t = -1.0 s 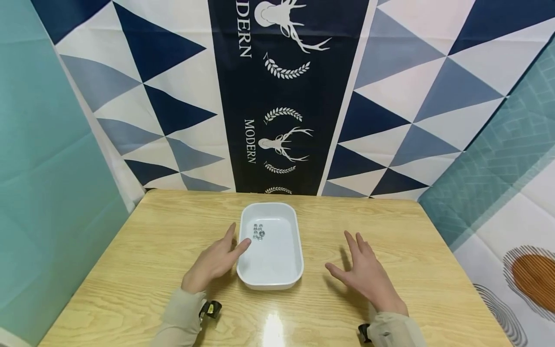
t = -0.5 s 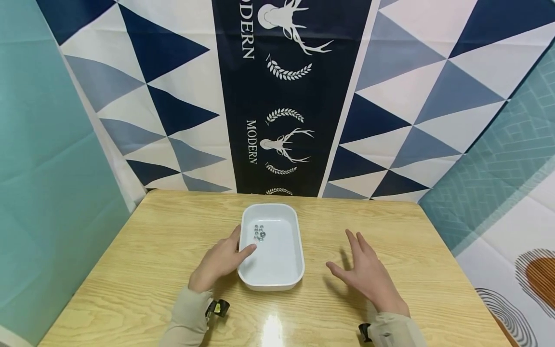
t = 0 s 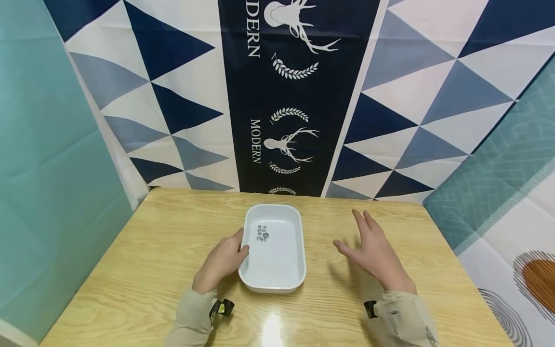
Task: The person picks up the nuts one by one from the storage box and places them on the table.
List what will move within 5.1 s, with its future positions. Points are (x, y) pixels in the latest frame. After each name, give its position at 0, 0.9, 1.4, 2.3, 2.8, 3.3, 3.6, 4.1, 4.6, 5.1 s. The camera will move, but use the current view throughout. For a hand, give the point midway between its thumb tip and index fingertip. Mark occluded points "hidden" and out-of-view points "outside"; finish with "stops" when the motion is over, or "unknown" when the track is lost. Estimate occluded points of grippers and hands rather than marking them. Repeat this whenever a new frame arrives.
left hand: (257, 237) (257, 240) (257, 241) (256, 238) (256, 236) (255, 235) (254, 234) (253, 246) (250, 250) (251, 251)
right hand: (353, 225) (331, 211) (323, 203) (296, 206) (286, 212) (280, 222) (280, 220) (281, 214) (274, 222) (277, 220)

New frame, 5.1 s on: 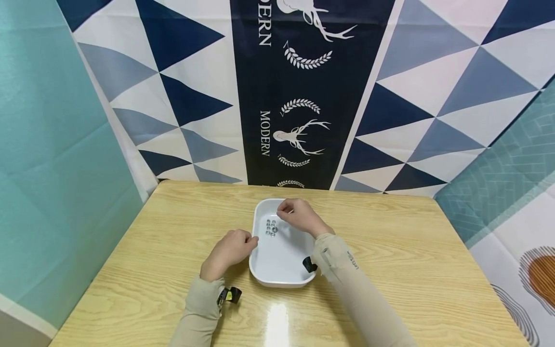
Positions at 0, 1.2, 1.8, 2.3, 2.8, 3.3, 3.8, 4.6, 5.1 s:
right hand: (286, 213) (285, 226) (284, 231) (285, 233) (285, 236) (286, 234) (285, 233) (282, 230) (283, 228)

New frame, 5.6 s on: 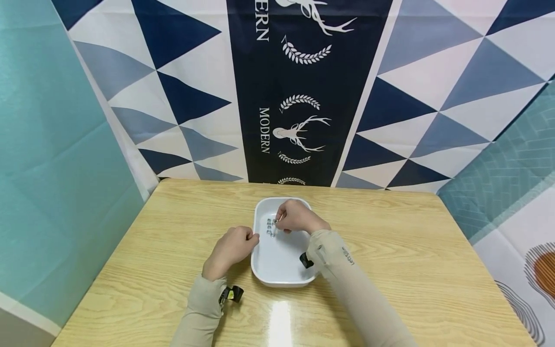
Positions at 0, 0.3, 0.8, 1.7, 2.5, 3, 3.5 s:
large metal hex nut: (275, 222) (277, 219) (281, 214) (293, 209) (305, 207) (312, 209) (317, 211)
right hand: (286, 225) (289, 222) (291, 218) (303, 212) (315, 212) (321, 212) (327, 215)

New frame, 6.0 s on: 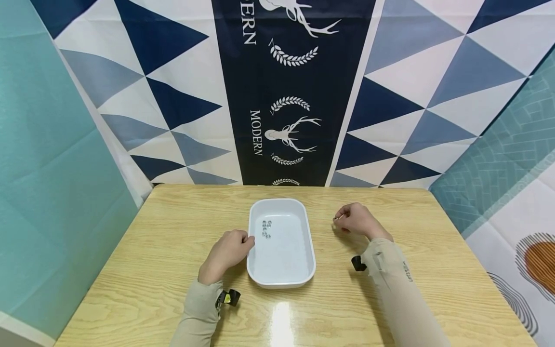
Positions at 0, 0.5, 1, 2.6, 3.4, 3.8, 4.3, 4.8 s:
large metal hex nut: (335, 220) (336, 221) (338, 223) (345, 225) stops
right hand: (345, 222) (346, 222) (349, 224) (354, 229) stops

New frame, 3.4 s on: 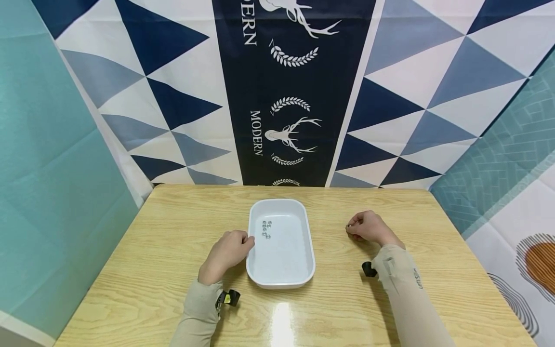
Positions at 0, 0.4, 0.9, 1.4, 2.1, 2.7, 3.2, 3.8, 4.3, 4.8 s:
left hand: (256, 244) (257, 244) (259, 244) (269, 248) (263, 246) (260, 245) stops
right hand: (357, 230) (358, 230) (357, 229) (357, 229) (357, 229) (358, 230) (358, 230) (361, 227) (358, 222) (343, 213)

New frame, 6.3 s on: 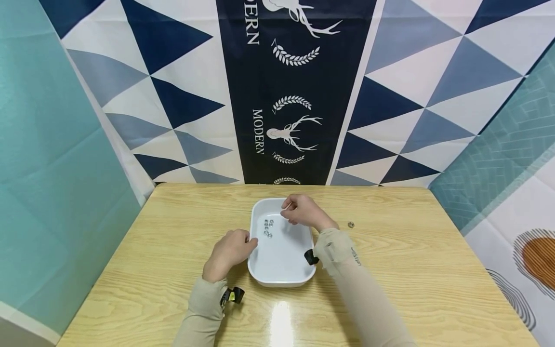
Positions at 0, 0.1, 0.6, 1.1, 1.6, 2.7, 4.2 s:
small metal hex nut: (270, 235) (270, 235) (270, 235) (270, 235) (269, 236) (278, 232) (294, 216)
right hand: (291, 212) (289, 214) (282, 225) (280, 235) (279, 238) (289, 233) (305, 219)

